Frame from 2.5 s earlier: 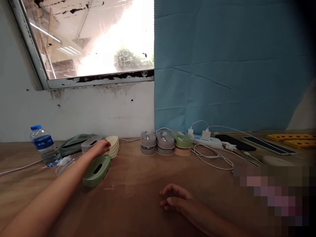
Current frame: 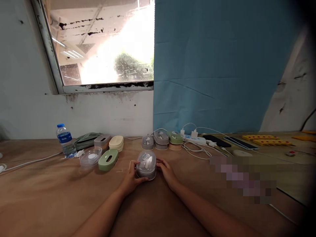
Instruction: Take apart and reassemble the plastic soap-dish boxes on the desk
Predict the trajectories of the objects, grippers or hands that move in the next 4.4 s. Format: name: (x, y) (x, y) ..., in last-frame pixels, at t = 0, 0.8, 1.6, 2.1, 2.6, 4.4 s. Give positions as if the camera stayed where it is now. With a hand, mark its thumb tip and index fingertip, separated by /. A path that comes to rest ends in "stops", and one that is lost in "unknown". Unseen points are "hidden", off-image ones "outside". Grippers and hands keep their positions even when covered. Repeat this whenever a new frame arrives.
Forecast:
clear soap-dish lid: (147, 159) (148, 159) (148, 166) (149, 168) (150, 164) (136, 160)
gray slotted soap-dish insert: (147, 167) (147, 167) (148, 173) stops
left hand: (148, 179)/(141, 165) (148, 180)/(141, 162) (144, 186)/(141, 162) (147, 191)/(145, 162) (147, 178)/(146, 167) (132, 161)/(127, 154)
right hand: (158, 164)/(156, 159) (155, 169)/(154, 161) (159, 168)/(157, 158) (158, 170)/(156, 158) (158, 167)/(158, 157) (158, 171)/(156, 160)

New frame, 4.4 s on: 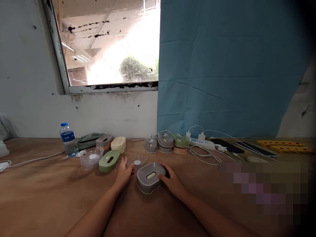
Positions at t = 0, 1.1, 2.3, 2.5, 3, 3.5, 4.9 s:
clear soap-dish lid: (138, 162) (130, 160) (128, 161) (130, 161) (130, 161) (130, 161) (126, 162)
left hand: (133, 163)/(128, 156) (133, 170)/(136, 169) (129, 170)/(132, 169) (129, 170)/(133, 167) (109, 168)/(112, 158) (127, 169)/(131, 162) (153, 192)/(155, 180)

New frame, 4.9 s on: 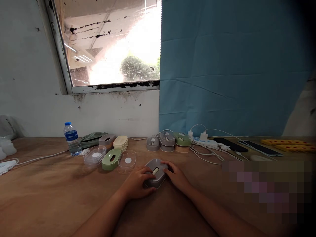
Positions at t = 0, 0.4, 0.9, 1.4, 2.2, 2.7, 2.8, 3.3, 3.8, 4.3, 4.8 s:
gray slotted soap-dish insert: (155, 172) (156, 171) (158, 168) (154, 165) (112, 153) (111, 154) stops
cream soap-dish base: hidden (157, 184) (159, 176) (160, 172) (163, 167) (163, 167) (163, 167) (163, 167) (165, 167) (166, 165) (160, 160)
left hand: (155, 190)/(157, 178) (156, 182)/(157, 174) (156, 175)/(156, 171) (151, 169)/(151, 166) (113, 163)/(115, 157) (113, 162)/(115, 158) (113, 162)/(115, 158) (113, 163)/(114, 158) (117, 166)/(118, 158) (163, 184)/(165, 176) (160, 174)/(162, 174)
right hand: (164, 168)/(160, 162) (165, 163)/(169, 159) (163, 163)/(164, 169) (166, 163)/(166, 168) (170, 161)/(171, 165) (171, 161)/(171, 164) (170, 161)/(171, 164) (171, 161)/(172, 164) (168, 162)/(169, 163) (167, 165)/(170, 165) (169, 162)/(171, 165)

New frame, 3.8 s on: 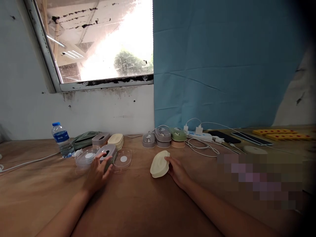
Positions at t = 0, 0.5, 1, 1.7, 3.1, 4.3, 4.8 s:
cream soap-dish base: (160, 165) (160, 163) (153, 158) (152, 164) hidden (143, 142) (143, 142)
clear soap-dish lid: (149, 136) (149, 136) (149, 136) (150, 137) (138, 185) (155, 172) (114, 147)
gray slotted soap-dish insert: (149, 141) (149, 141) (149, 141) (151, 142) (138, 192) (153, 189) (153, 189)
left hand: (111, 166)/(112, 158) (159, 181)/(161, 173) (155, 171)/(158, 171) (152, 140)/(144, 135) (125, 212)/(136, 173) (140, 172)/(139, 159) (108, 158)/(110, 154)
right hand: (164, 158)/(165, 159) (163, 161)/(165, 161) (165, 158)/(166, 161) (159, 176)/(158, 166) unknown

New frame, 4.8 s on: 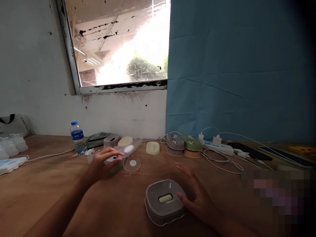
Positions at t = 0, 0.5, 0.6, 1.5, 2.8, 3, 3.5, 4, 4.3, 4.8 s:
clear soap-dish lid: (126, 150) (99, 154) stops
gray slotted soap-dish insert: (165, 200) (166, 200) (166, 199) (169, 202) (141, 142) (139, 143) (138, 145) stops
cream soap-dish base: (165, 211) (165, 211) (165, 211) (168, 212) (178, 195) (179, 196) (178, 196) (178, 194) (178, 190) (177, 185)
left hand: (120, 161)/(123, 157) (99, 158)/(102, 156) (98, 158)/(102, 157) (153, 228)/(166, 207) (148, 145)/(146, 143) (147, 148)/(145, 145) (150, 151)/(149, 145) (157, 157)/(157, 151) (168, 162)/(170, 153) (178, 205)/(182, 206)
right hand: (179, 191)/(177, 167) (177, 193)/(170, 179) (177, 193)/(170, 180) (181, 225)/(167, 181) (184, 181)/(178, 171) (184, 182)/(178, 171) (184, 181)/(179, 170) (185, 179)/(182, 173) (186, 176)/(184, 173) (186, 173)/(185, 172)

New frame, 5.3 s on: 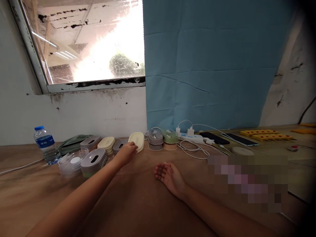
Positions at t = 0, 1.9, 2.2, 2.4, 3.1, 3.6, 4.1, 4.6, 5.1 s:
gray soap dish with clear lid: (155, 136) (155, 136) (156, 137) (156, 137) (137, 174) (143, 179) (141, 186) stops
cream soap-dish base: hidden hidden hidden hidden (151, 186) (143, 200) (139, 210) (140, 206) (142, 206)
left hand: (137, 151)/(138, 151) (144, 145)/(143, 136) (160, 143)/(150, 134) (159, 142)/(152, 134) (134, 191)/(131, 167) (137, 196)/(136, 171) (131, 221)/(133, 178) (129, 213)/(136, 175) (131, 213)/(134, 173)
right hand: (163, 164)/(160, 166) (162, 168)/(162, 168) (164, 167)/(165, 167) (164, 167)/(164, 167) (161, 170)/(161, 169) (158, 183)/(153, 162) (154, 197)/(148, 166) (153, 198)/(148, 172) (152, 195)/(151, 174)

